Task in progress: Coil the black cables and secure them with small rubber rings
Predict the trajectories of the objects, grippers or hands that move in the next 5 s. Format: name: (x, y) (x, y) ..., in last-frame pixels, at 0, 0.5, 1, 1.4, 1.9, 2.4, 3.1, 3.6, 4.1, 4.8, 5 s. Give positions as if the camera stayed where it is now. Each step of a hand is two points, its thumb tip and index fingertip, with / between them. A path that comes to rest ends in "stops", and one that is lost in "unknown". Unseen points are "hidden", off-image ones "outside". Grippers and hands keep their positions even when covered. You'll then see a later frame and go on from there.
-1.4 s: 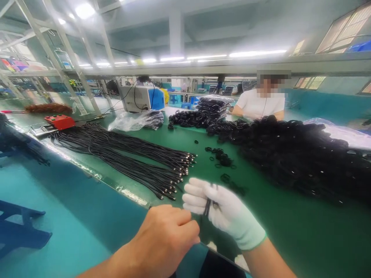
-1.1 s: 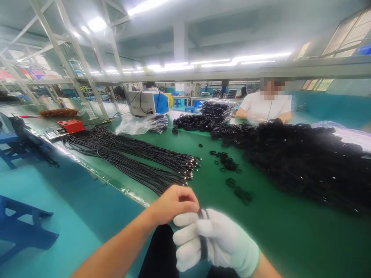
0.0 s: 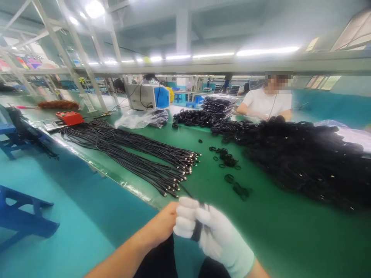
black cable with metal plugs: (198, 227) (210, 211) (202, 224) (208, 234) (202, 219) (202, 215) (207, 224) (212, 227) (209, 218) (210, 203) (212, 200)
left hand: (190, 215)/(193, 227) (195, 220)/(192, 228) (200, 210)/(196, 209) (203, 212)/(199, 209) (194, 203)/(200, 204) (190, 208)/(199, 208) (200, 213)/(216, 206) (204, 214)/(214, 217) (200, 206)/(213, 210) (206, 199)/(206, 193) (209, 198)/(207, 191)
right hand: (201, 211)/(194, 207) (207, 195)/(199, 187) (197, 217)/(186, 214) (206, 218)/(197, 224) (199, 215)/(187, 224) (198, 225)/(188, 240) (203, 241)/(198, 264) (213, 223)/(201, 227) (198, 237)/(191, 208) (203, 206)/(197, 207) (202, 212)/(200, 210)

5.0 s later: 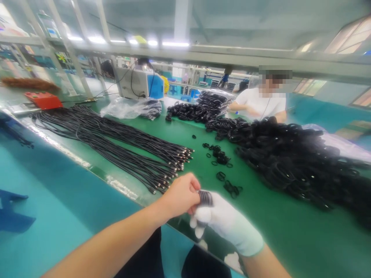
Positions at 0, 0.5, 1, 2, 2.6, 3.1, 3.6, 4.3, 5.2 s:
black cable with metal plugs: (205, 202) (207, 196) (203, 202) (225, 185) (226, 197) (228, 183) (210, 194) (223, 193) (214, 188)
left hand: (201, 199)/(200, 191) (204, 215)/(201, 215) (193, 192)/(197, 194) (214, 171)/(212, 172) (200, 190)/(199, 195) (199, 204)/(206, 190) (211, 214)/(213, 191) (214, 181)/(212, 181) (208, 179)/(215, 173)
right hand: (194, 216)/(192, 213) (204, 190)/(200, 197) (197, 206)/(190, 206) (216, 183)/(213, 177) (228, 209)/(213, 196) (217, 191)/(213, 176) unknown

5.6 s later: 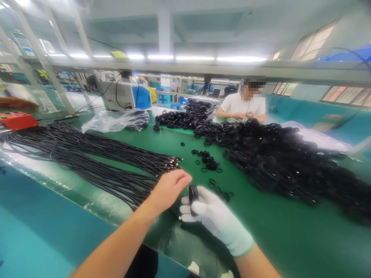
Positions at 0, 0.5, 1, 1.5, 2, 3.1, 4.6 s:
left hand: (192, 183)/(194, 186) (191, 201)/(188, 206) (185, 197)/(187, 199) (182, 194)/(190, 190) (185, 190)/(189, 180) (183, 193)/(191, 185) (182, 190)/(185, 194)
right hand: (193, 205)/(189, 191) (188, 209)/(184, 197) (188, 214)/(182, 199) (192, 208)/(182, 199) (188, 211)/(184, 196) (191, 204)/(187, 192) (249, 144)/(251, 141)

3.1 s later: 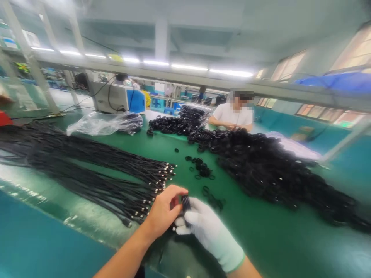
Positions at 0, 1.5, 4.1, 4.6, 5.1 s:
black cable with metal plugs: hidden hidden hidden (97, 218) (173, 225)
left hand: (178, 203)/(186, 194) (176, 200)/(179, 204) (124, 193)/(128, 173) (75, 124)/(87, 115) (171, 230)/(170, 228)
right hand: (187, 214)/(182, 201) (239, 153)/(242, 150) unknown

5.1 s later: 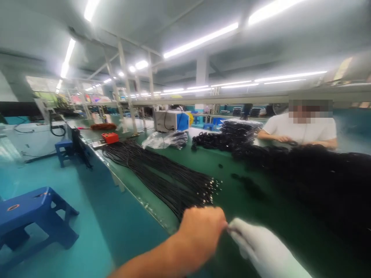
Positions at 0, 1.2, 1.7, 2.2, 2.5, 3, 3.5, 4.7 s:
black cable with metal plugs: (227, 228) (249, 246) (248, 240) (266, 231) (251, 247) (263, 229) (250, 245) (242, 242)
left hand: (227, 230)/(224, 229) (229, 250)/(228, 255) (236, 205)/(235, 210) (229, 222)/(230, 231) (247, 229)/(236, 222) (225, 215)/(223, 223) (245, 226)/(241, 221) (226, 216)/(229, 226)
right hand: (230, 231)/(231, 240) (287, 193)/(272, 191) (251, 231)/(225, 228) (267, 204)/(258, 206) (251, 237)/(227, 228) (275, 211)/(250, 197) (254, 235)/(235, 232) (247, 227)/(236, 221)

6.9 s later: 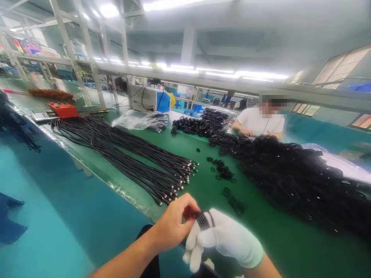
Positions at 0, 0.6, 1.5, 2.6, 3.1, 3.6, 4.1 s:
black cable with metal plugs: (204, 223) (205, 244) (209, 230) (210, 208) (210, 211) (209, 206) (208, 213)
left hand: (197, 220)/(198, 215) (195, 230)/(208, 227) (200, 216)/(214, 216) (201, 203)/(203, 202) (206, 205)/(205, 200) (208, 227)/(203, 227) (197, 203)/(201, 206)
right hand: (202, 241)/(190, 250) (197, 274)/outside (206, 249)/(198, 213) (203, 212)/(195, 210) (203, 217)/(198, 215) (206, 200)/(203, 205) (203, 214)/(198, 215)

